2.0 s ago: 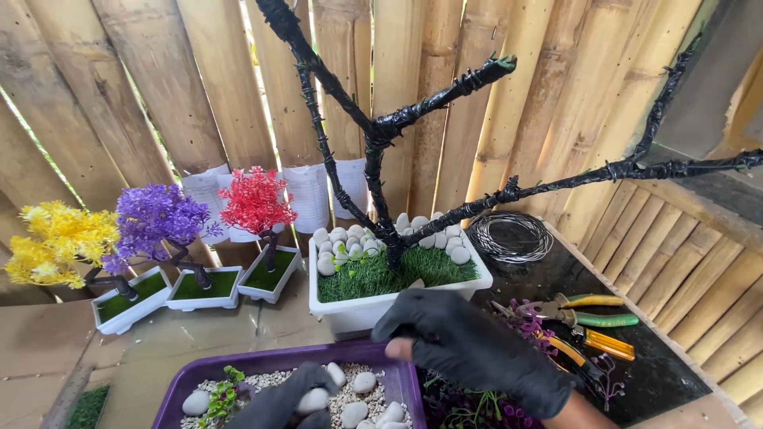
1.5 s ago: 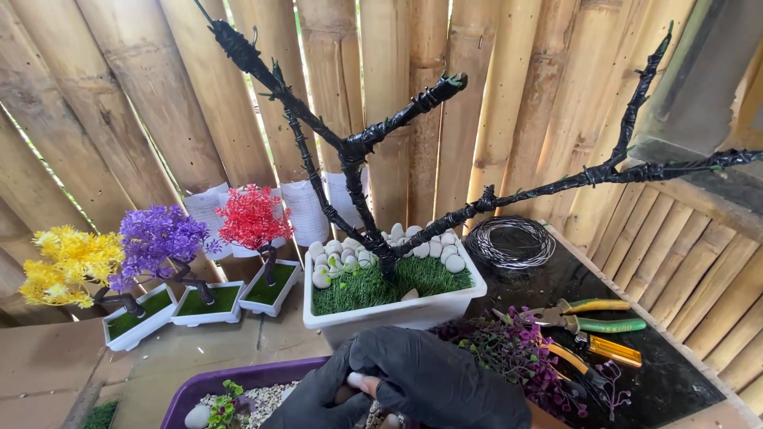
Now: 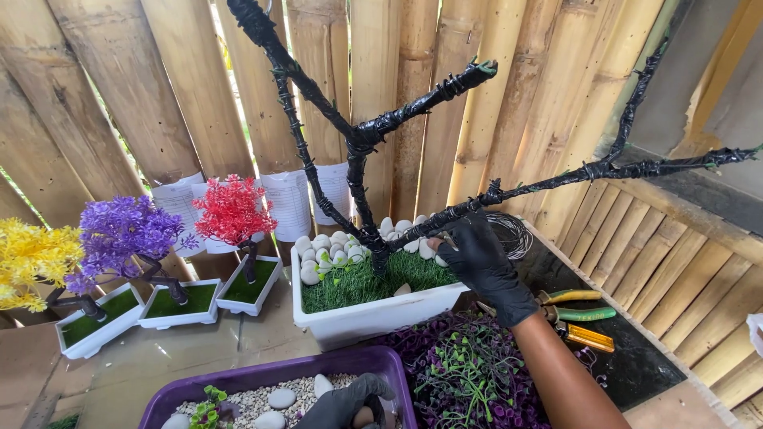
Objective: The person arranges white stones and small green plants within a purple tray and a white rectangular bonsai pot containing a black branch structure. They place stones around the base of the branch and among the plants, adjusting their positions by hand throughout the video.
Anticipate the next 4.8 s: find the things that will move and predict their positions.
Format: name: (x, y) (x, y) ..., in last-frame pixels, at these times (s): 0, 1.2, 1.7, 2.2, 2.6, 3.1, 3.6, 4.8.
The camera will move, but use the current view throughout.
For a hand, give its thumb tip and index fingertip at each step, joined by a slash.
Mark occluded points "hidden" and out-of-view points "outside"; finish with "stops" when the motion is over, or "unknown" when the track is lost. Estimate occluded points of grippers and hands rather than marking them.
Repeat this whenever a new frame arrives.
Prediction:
white rounded stone: hidden hidden hidden hidden (376, 401) (351, 365) (311, 291) hidden
left hand: (377, 396)/(391, 398) (375, 406)/(382, 365) (393, 425)/(402, 419) (383, 423)/(405, 414) (375, 403)/(390, 376) (356, 373)/(361, 349) (315, 292)/(307, 299) (309, 252)/(312, 265)
right hand: (429, 237)/(431, 229) (425, 302)/(407, 296) (413, 237)/(411, 237) (420, 237)/(400, 230) (414, 330)/(417, 321) (366, 374)/(357, 361) (396, 333)/(403, 317) (399, 325)/(404, 303)

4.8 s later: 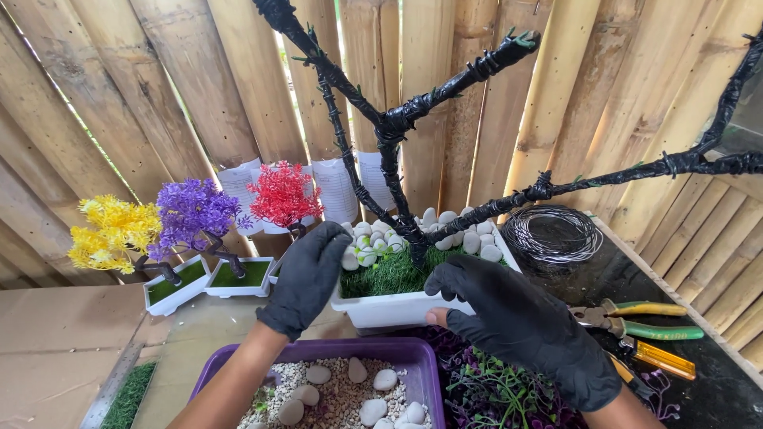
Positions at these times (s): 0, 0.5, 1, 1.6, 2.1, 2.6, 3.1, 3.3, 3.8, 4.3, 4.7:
white rounded stone: hidden (363, 340) (373, 307) hidden hidden hidden hidden hidden hidden (511, 271) hidden
left hand: (346, 235)/(350, 248) (335, 292)/(387, 287) (381, 309)/(388, 303) (362, 229)/(354, 231) (354, 257)/(384, 244) (365, 265)/(379, 239) (266, 202)/(306, 204) (369, 256)/(396, 233) (435, 258)/(451, 230) (347, 271)/(350, 254) (347, 297)/(331, 265)
right hand: (430, 316)/(437, 294) (362, 354)/(355, 324) (399, 311)/(396, 299) (434, 288)/(431, 276) (430, 294)/(432, 279) (428, 295)/(432, 278) (431, 293)/(429, 278) (417, 309)/(397, 273) (422, 331)/(416, 283) (511, 277)/(501, 268) (448, 237)/(471, 251)

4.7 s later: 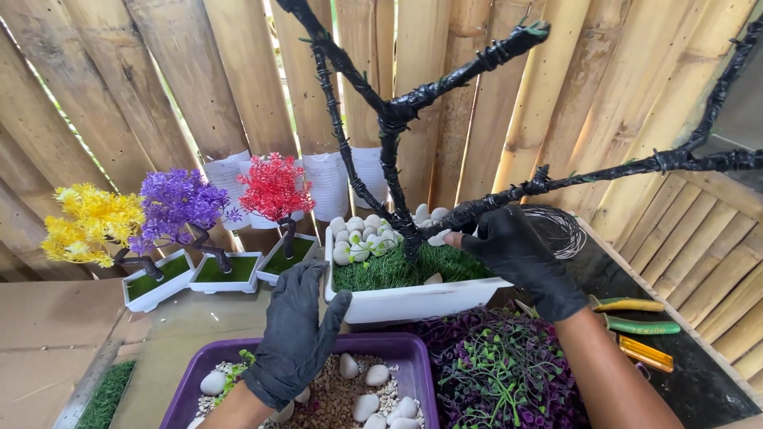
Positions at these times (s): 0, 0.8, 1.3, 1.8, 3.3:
left hand: (342, 294)/(326, 262) (342, 302)/(328, 277) (342, 304)/(328, 277) (341, 301)/(328, 275) (296, 412)/(304, 383)
right hand: (444, 235)/(466, 249) (415, 229)/(406, 216) (413, 226)/(407, 217) (428, 220)/(429, 210) (383, 392)/(363, 383)

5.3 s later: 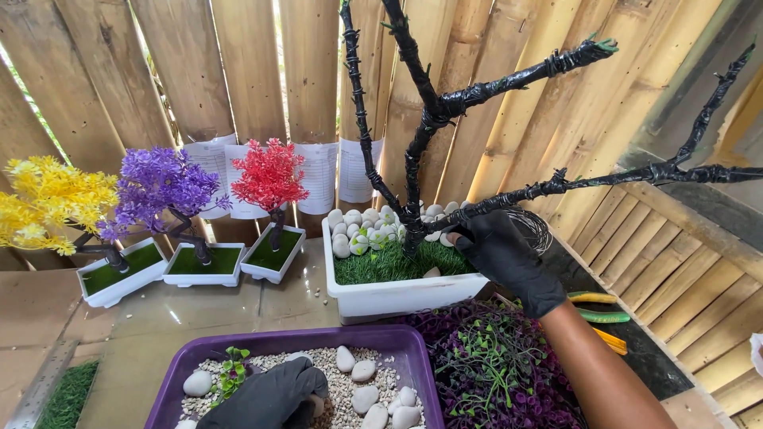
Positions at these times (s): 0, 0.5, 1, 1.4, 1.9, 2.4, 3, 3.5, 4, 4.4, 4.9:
right hand: (444, 232)/(454, 238) (449, 237)/(452, 237) (442, 295)/(453, 290) (334, 419)/(327, 405) (389, 369)/(391, 361) (465, 242)/(469, 236) (462, 235)/(468, 231) (471, 256)/(473, 256) outside outside outside

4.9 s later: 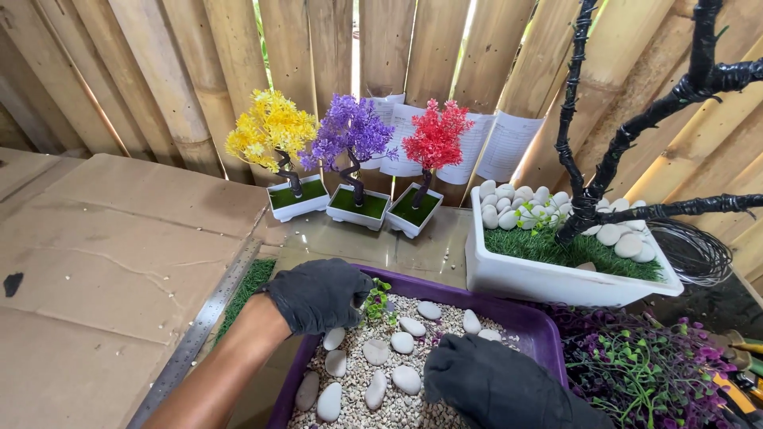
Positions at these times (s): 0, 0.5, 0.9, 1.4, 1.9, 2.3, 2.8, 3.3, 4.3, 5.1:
white oval pebble: (429, 310) (429, 310) (428, 309) (444, 332) hidden hidden hidden hidden hidden hidden
white flat oval stone: (412, 325) (412, 325) (412, 325) (412, 325) (412, 325) (412, 325) (412, 325) (424, 335) (422, 339) hidden
small white round stone: (403, 342) (403, 342) (403, 342) (403, 342) (403, 342) (403, 342) (403, 342) (403, 342) (427, 355) hidden
left hand: (357, 319)/(353, 305) (350, 299)/(356, 282) (351, 305)/(343, 301) (363, 319)/(358, 304) (388, 338)/(382, 326) (380, 349)/(367, 344) (367, 353)/(360, 344) (413, 352)/(409, 338) (424, 368)/(411, 349) (395, 371)/(368, 367)
right hand: (451, 388)/(439, 386) (450, 335)/(414, 326) (461, 317)/(418, 301) (447, 313)/(448, 340) (462, 331)/(440, 316) (436, 352)/(443, 349) (440, 361)/(447, 353) (441, 376)/(444, 346) (468, 332)/(446, 312) (490, 331)/(485, 332)

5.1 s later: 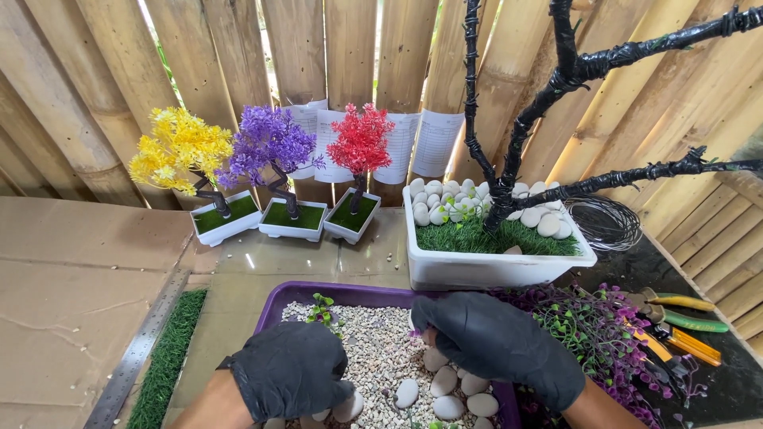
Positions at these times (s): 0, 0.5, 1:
left hand: (343, 389)/(313, 390) (375, 402)/(353, 384) (364, 372)/(334, 374)
right hand: (429, 330)/(426, 332) (422, 319)/(416, 311) (404, 325)/(383, 305)

